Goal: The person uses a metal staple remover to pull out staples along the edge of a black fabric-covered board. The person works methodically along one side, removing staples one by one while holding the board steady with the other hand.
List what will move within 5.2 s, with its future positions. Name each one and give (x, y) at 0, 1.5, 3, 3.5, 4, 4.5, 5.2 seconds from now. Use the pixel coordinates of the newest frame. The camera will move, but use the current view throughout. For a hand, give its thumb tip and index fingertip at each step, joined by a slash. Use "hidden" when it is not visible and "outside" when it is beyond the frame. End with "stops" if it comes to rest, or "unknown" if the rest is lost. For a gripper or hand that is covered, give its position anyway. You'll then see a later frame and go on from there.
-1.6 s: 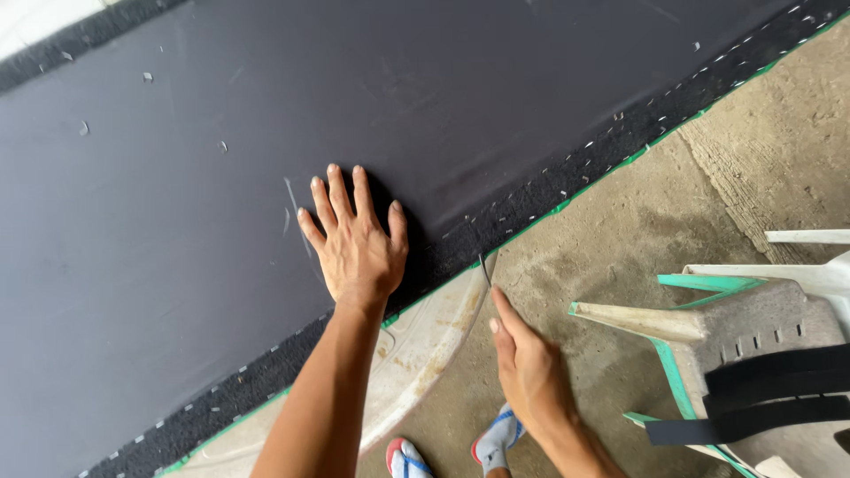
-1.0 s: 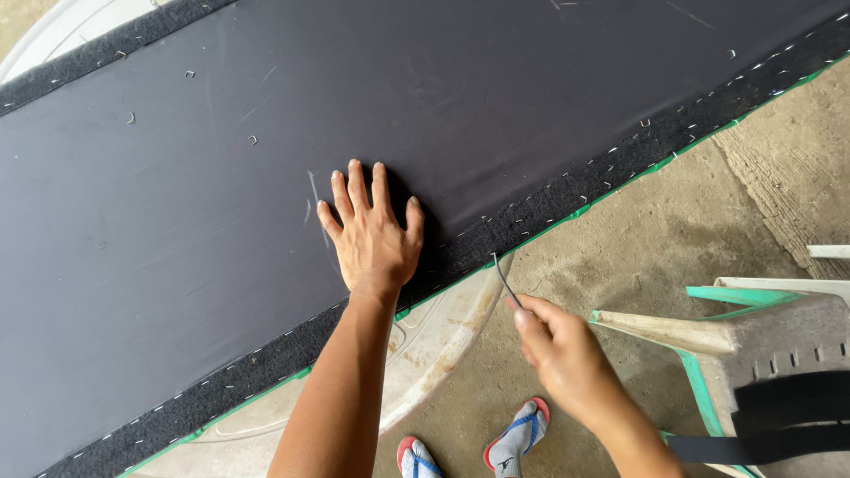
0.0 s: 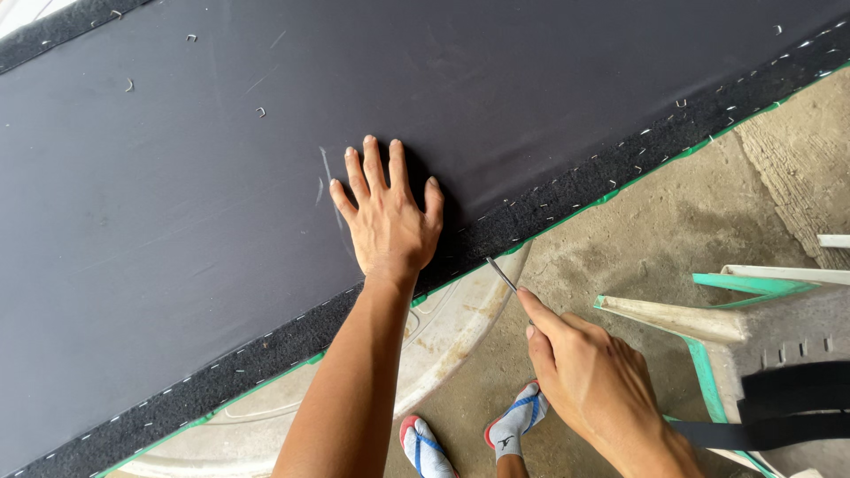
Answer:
metal staple remover with dark handle: (511, 285) (494, 285) (492, 230) (498, 251) (492, 241) (477, 253) (468, 251)
right hand: (529, 334)/(526, 288) (497, 315)/(505, 285) (513, 251)/(511, 257) (507, 283)/(508, 257) (502, 276)/(505, 247) (500, 294)/(492, 256) (486, 279)/(477, 254)

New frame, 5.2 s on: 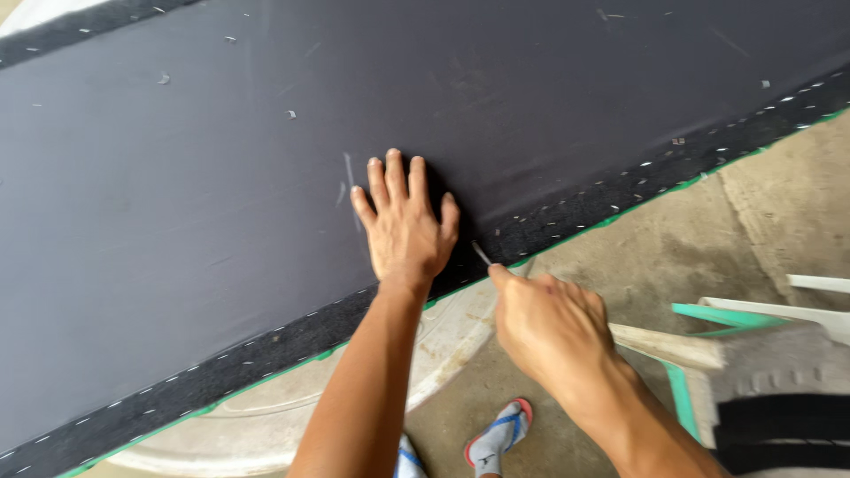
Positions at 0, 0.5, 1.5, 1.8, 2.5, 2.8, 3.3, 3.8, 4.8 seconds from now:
metal staple remover with dark handle: (487, 263) (475, 262) (486, 265) (486, 266) (485, 299) (483, 285) (474, 280) stops
left hand: (444, 198)/(411, 161) (439, 192)/(415, 160) (440, 193)/(417, 161) (437, 191)/(416, 162) (439, 191)/(417, 160) (435, 187)/(414, 158) (438, 191)/(416, 158) (434, 186)/(413, 155) (419, 172)/(412, 149)
right hand: (505, 290)/(495, 266) (478, 305)/(482, 266) (488, 303)/(491, 261) (493, 309)/(496, 268) (496, 336)/(497, 304) (497, 317)/(496, 289) (479, 323)/(480, 275) (490, 316)/(490, 279) (491, 317)/(484, 289)

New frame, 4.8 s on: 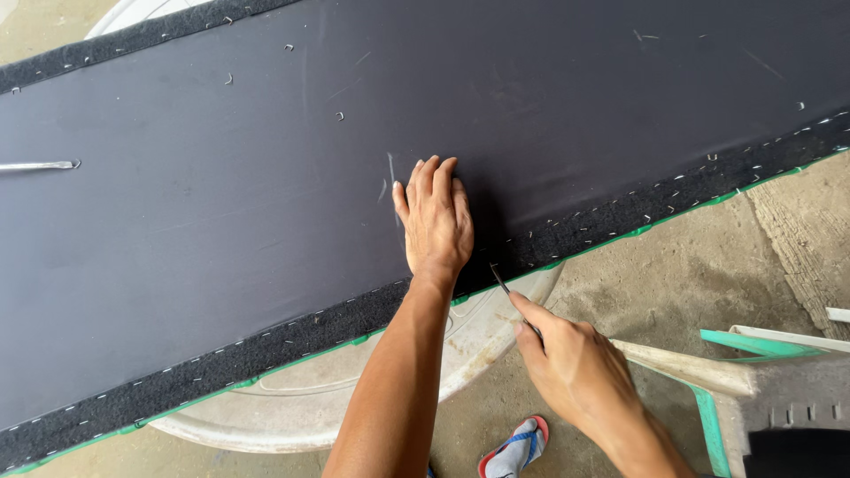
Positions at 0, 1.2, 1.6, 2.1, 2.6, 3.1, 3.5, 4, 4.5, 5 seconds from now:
metal staple remover with dark handle: (506, 291) (493, 266) (497, 271) (495, 266) (493, 266) (489, 264) (493, 285) (481, 280) (487, 286) (487, 283)
left hand: (458, 182)/(452, 161) (458, 182)/(448, 158) (460, 179)/(449, 157) (461, 182)/(451, 159) (461, 185)/(452, 162) (459, 180)/(451, 160) (450, 178)/(448, 157) (446, 210)/(433, 171) (436, 227)/(425, 182) (437, 220)/(424, 178)
right hand: (522, 329)/(515, 302) (505, 302)/(502, 266) (497, 306)/(506, 271) (511, 297)/(505, 260) (485, 311)/(499, 271) (488, 306)/(495, 274) (494, 320)/(502, 288) (498, 320)/(494, 285) (513, 319)/(502, 287) (499, 328)/(497, 284)

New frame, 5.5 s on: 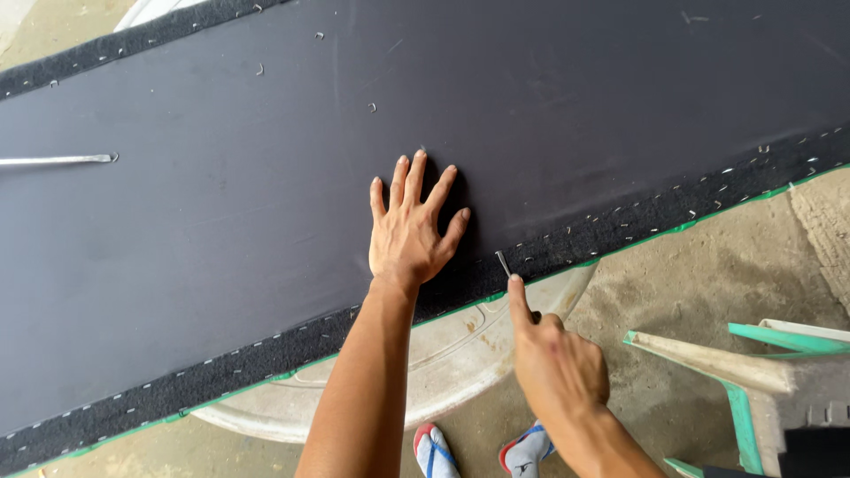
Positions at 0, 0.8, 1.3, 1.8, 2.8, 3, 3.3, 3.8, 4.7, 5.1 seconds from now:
metal staple remover with dark handle: (509, 274) (508, 271) (508, 271) (529, 302) (542, 304) (542, 320) (557, 325) (559, 308) (494, 284) (491, 279)
right hand: (537, 328)/(525, 275) (530, 327)/(523, 277) (522, 319)/(523, 276) (526, 354)/(541, 308) (547, 349)/(550, 317) (543, 345)/(544, 315) (561, 334)/(536, 311) (569, 313)/(539, 306) (518, 322)/(509, 286) (510, 302)/(507, 281)

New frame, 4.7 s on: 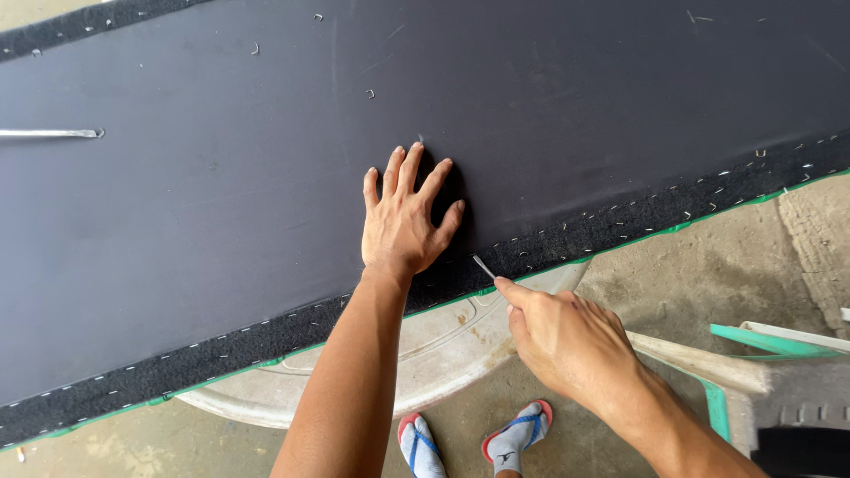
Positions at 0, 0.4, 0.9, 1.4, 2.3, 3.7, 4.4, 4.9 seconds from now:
metal staple remover with dark handle: (491, 275) (488, 269) (495, 271) (499, 271) (490, 265) (487, 259) (517, 297) (520, 301)
right hand: (516, 313)/(505, 277) (508, 293)/(505, 272) (514, 289)/(508, 268) (508, 297)/(504, 270) (506, 298)/(501, 264) (496, 301)/(496, 262) (534, 341)/(529, 297) (540, 334)/(532, 299)

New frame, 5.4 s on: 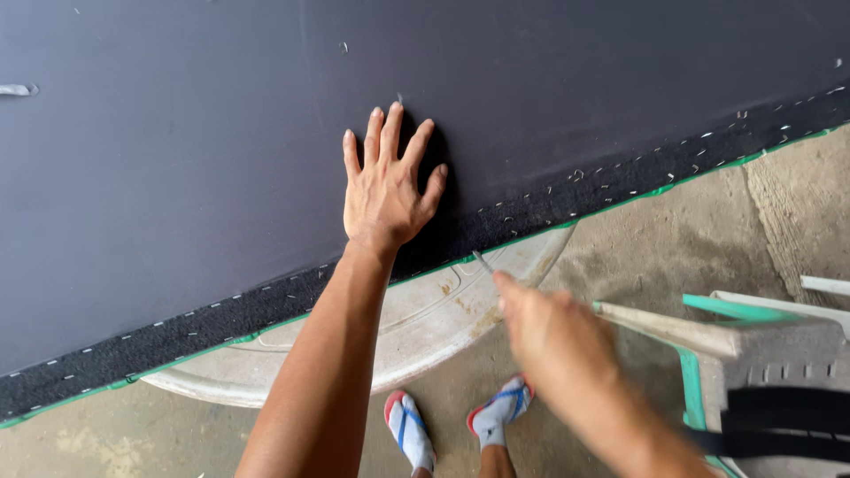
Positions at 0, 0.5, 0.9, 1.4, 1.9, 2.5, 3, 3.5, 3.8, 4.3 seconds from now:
metal staple remover with dark handle: (491, 272) (485, 288) (530, 237) (458, 259) (457, 268) (459, 236) (461, 237) (457, 219) stops
left hand: (441, 170)/(426, 122) (441, 171)/(425, 126) (438, 166)/(424, 122) (432, 146)/(423, 116) (428, 147)/(423, 118) (385, 200)/(395, 149) (393, 200)/(406, 150) (398, 193)/(397, 131) (394, 185)/(400, 133) (397, 186)/(400, 130)
right hand: (503, 310)/(496, 278) (496, 309)/(484, 293) (523, 258)/(513, 222) (474, 310)/(473, 270) (475, 302)/(469, 260) (465, 288)/(474, 240) (466, 276)/(474, 237) (453, 272)/(468, 220) (457, 263)/(470, 217) (474, 282)/(477, 225)

